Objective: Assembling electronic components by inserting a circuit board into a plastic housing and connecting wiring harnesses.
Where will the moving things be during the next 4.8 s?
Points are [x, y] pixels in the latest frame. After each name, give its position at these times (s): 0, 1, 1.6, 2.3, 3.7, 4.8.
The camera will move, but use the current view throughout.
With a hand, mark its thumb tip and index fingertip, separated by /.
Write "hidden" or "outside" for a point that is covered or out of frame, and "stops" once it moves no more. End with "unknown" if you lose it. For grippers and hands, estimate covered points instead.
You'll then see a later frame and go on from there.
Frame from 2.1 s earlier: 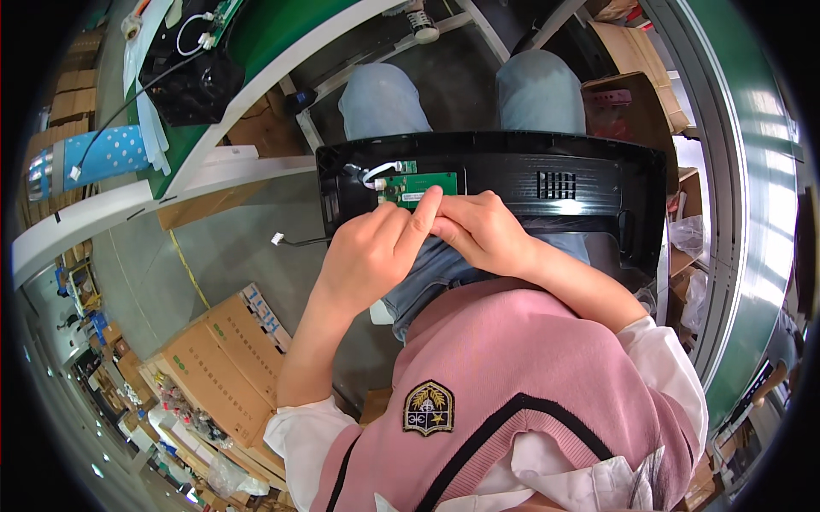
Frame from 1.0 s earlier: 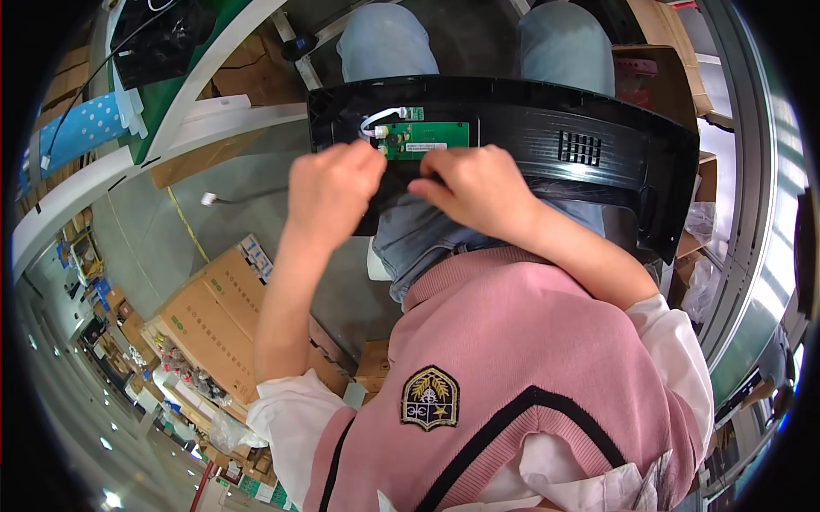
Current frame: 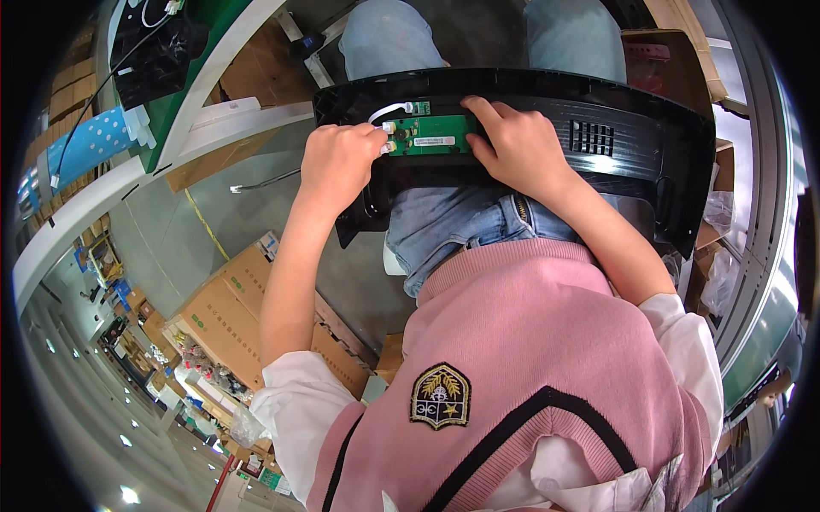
black plastic housing with green circuit board: [515, 128] [526, 126] [566, 124] [521, 67] [513, 78] [491, 77]
black cable with white connectors: [288, 175] [296, 131] [295, 141] [294, 153] [194, 214] [194, 214]
left hand: [372, 148]/[372, 148] [389, 146]/[396, 142] [433, 153]/[439, 99] [422, 125]/[428, 66] [340, 166]/[329, 157] [314, 230]/[310, 201]
right hand: [476, 136]/[471, 102] [470, 139]/[460, 109] [445, 161]/[459, 150] [462, 131]/[472, 128] [471, 118]/[477, 117] [506, 337]/[498, 335]

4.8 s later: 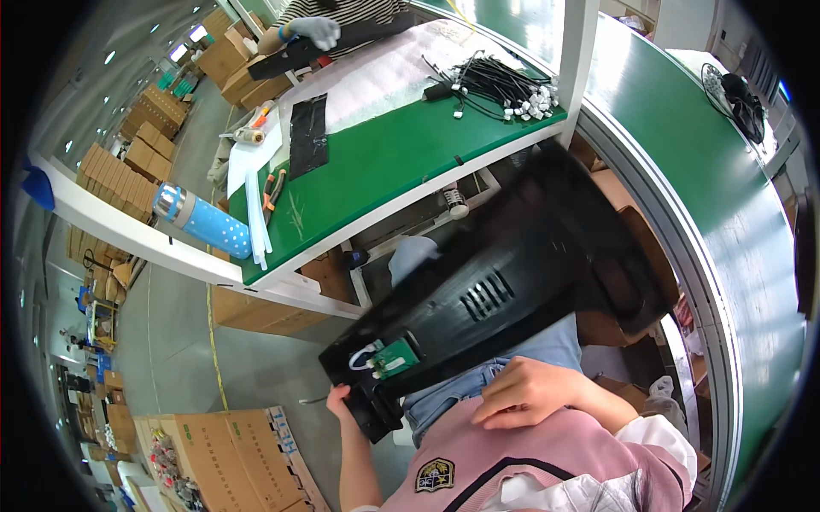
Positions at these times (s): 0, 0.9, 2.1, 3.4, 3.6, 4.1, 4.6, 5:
black plastic housing with green circuit board: [484, 292] [335, 190] [335, 185] [335, 183] [331, 185] [340, 163] stops
black cable with white connectors: hidden hidden hidden hidden [473, 61] [554, 54] [560, 232] [535, 200]
left hand: [344, 389]/[345, 368] [292, 282]/[301, 277] [308, 293]/[318, 273] [304, 297]/[322, 272] [303, 299]/[321, 272] [369, 319]/[378, 299] [565, 223]/[566, 218] [567, 212]/[582, 227]
right hand: [487, 424]/[481, 420] [480, 348]/[474, 348] [443, 93]/[434, 70] [480, 82]/[483, 77] [473, 57]/[475, 54] [563, 27]/[548, 13] [609, 240]/[579, 227] [618, 255]/[590, 231]

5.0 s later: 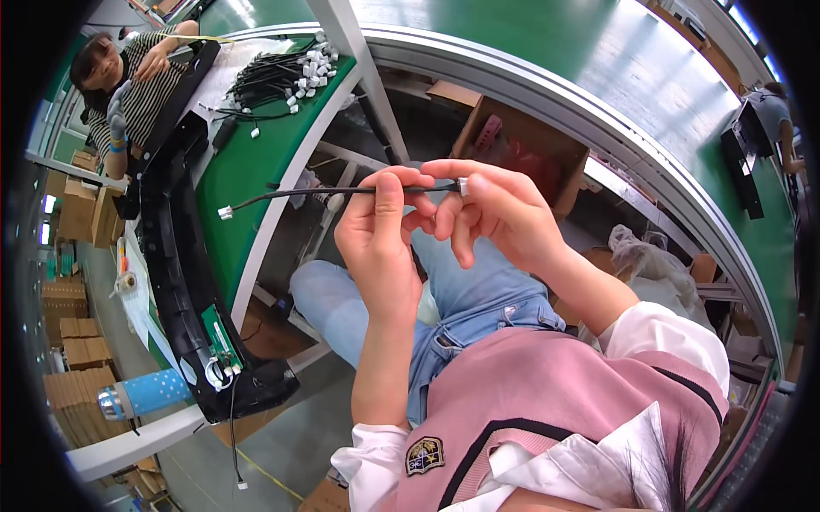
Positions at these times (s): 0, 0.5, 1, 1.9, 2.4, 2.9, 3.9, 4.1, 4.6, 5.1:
black plastic housing with green circuit board: [746, 156] [746, 156] [746, 156] [746, 156] [760, 143] [761, 143] [690, 72] [693, 70] hidden [434, 397]
black cable with white connectors: [340, 191] [399, 207] [427, 228] [532, 238] [540, 276] [522, 275] [469, 249] [445, 237] [365, 290] [328, 393]
left hand: [379, 178]/[412, 176] [395, 190]/[399, 202] [451, 223]/[445, 218] [525, 235]/[525, 228] [535, 279]/[535, 270] [519, 279]/[517, 270] [474, 254]/[467, 246] [451, 239]/[445, 232] [377, 284]/[365, 285] [324, 386]/[317, 391]
right hand: [473, 178]/[426, 173] [465, 217]/[451, 186] [459, 234]/[460, 219] [613, 168]/[629, 149] [713, 155]/[717, 147] [649, 80]/[648, 80] [667, 82]/[664, 85] [657, 76]/[654, 78] [633, 223]/[625, 200] [481, 315]/[477, 298]

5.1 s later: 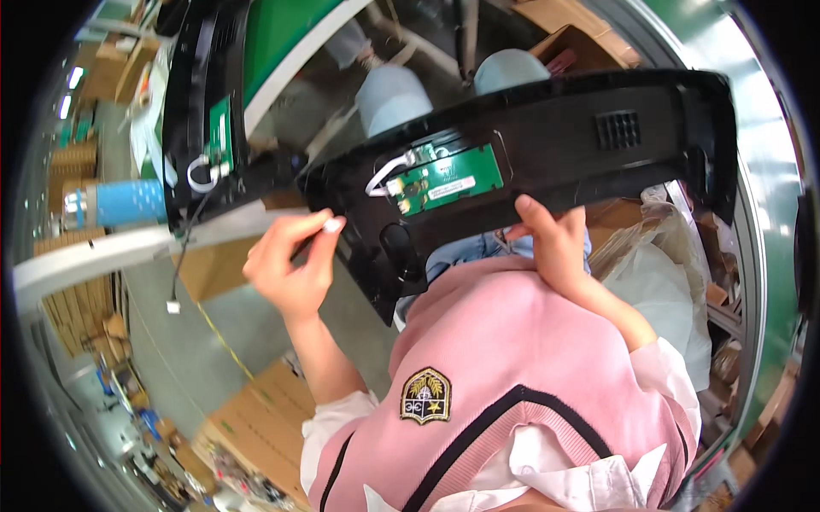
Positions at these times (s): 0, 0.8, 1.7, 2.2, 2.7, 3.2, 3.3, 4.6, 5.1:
black plastic housing with green circuit board: [525, 154] [496, 142] [500, 127] [495, 129] [495, 132] [501, 122] [501, 115] [516, 111] [507, 114]
black cable with white connectors: [320, 230] [319, 229] [340, 176] [332, 171] stops
left hand: [321, 216]/[310, 215] [389, 196]/[394, 191] [415, 176]/[419, 161] [420, 126]/[407, 116] [422, 121]/[412, 115] [424, 106]/[412, 103] [426, 99]/[414, 95] [432, 115]/[420, 113] [384, 147]/[365, 153]
right hand: [527, 194]/[526, 178] [493, 201]/[489, 196] [464, 167]/[460, 143] [464, 175]/[468, 164] [468, 174]/[475, 171] [497, 242]/[510, 241] [502, 246]/[515, 241] [484, 175]/[487, 165] [509, 256]/[503, 244]

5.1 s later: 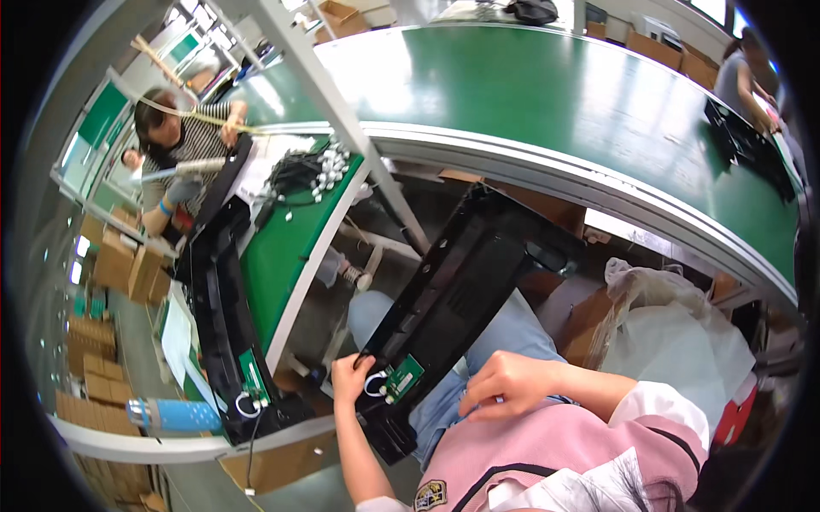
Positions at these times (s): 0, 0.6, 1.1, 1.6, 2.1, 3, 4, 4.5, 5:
black plastic housing with green circuit board: [451, 301] [451, 98] [477, 71] [455, 69] [455, 69] hidden hidden hidden hidden
black plastic housing with green circuit board: [750, 147] [750, 147] [750, 147] [750, 147] [687, 113] [454, 282] [416, 303] stops
left hand: [375, 355]/[363, 362] [399, 140]/[388, 149] [427, 92]/[411, 90] [545, 227]/[555, 223] [618, 164]/[618, 176] [331, 397]/[352, 348] [367, 381]/[366, 369] [364, 372]/[362, 364] [363, 371]/[361, 364]
right hand: [471, 414]/[464, 408] [506, 388]/[499, 384] [543, 302]/[541, 298] [701, 129]/[714, 111] [676, 144]/[687, 123] [561, 291]/[543, 276] [419, 333]/[420, 322] [423, 338]/[429, 336] [451, 373]/[454, 363]

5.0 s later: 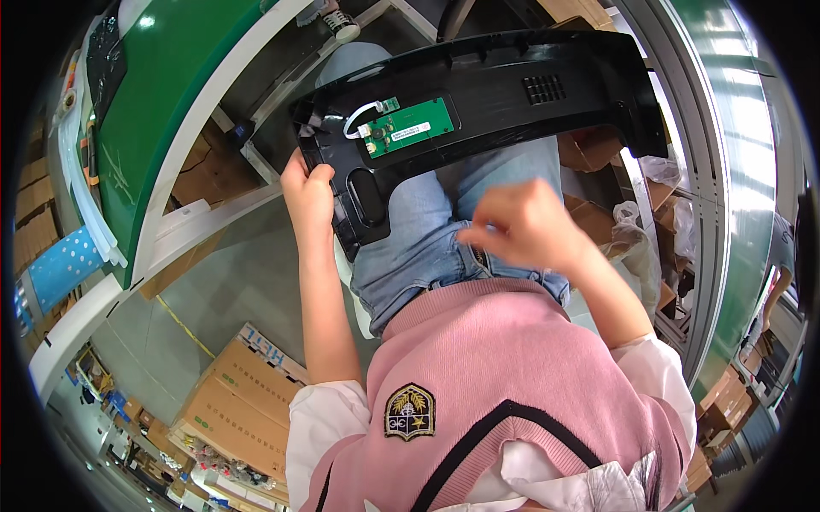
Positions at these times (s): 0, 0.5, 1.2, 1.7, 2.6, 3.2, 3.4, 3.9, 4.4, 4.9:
black plastic housing with green circuit board: [480, 109] [481, 110] [480, 130] [448, 119] [448, 119] [448, 119] [464, 117] [466, 121] [480, 117] [478, 118]
black cable with white connectors: hidden hidden hidden hidden outside [263, 190] [268, 193] [258, 188] [271, 164] [262, 188]
left hand: [327, 166]/[328, 153] [329, 168]/[330, 154] [315, 189]/[318, 163] [291, 182]/[281, 170] outside/[356, 9] [368, 133]/[382, 113] [359, 163]/[365, 157] [334, 167]/[334, 167] [351, 165]/[366, 149] [365, 128]/[365, 92]
right hand: [473, 234]/[485, 223] [440, 153]/[436, 144] [412, 81]/[410, 65] outside [420, 31]/[410, 25] [383, 128]/[404, 127] [390, 170]/[405, 168] [419, 131]/[421, 110] [414, 151]/[418, 120] [399, 160]/[407, 128]

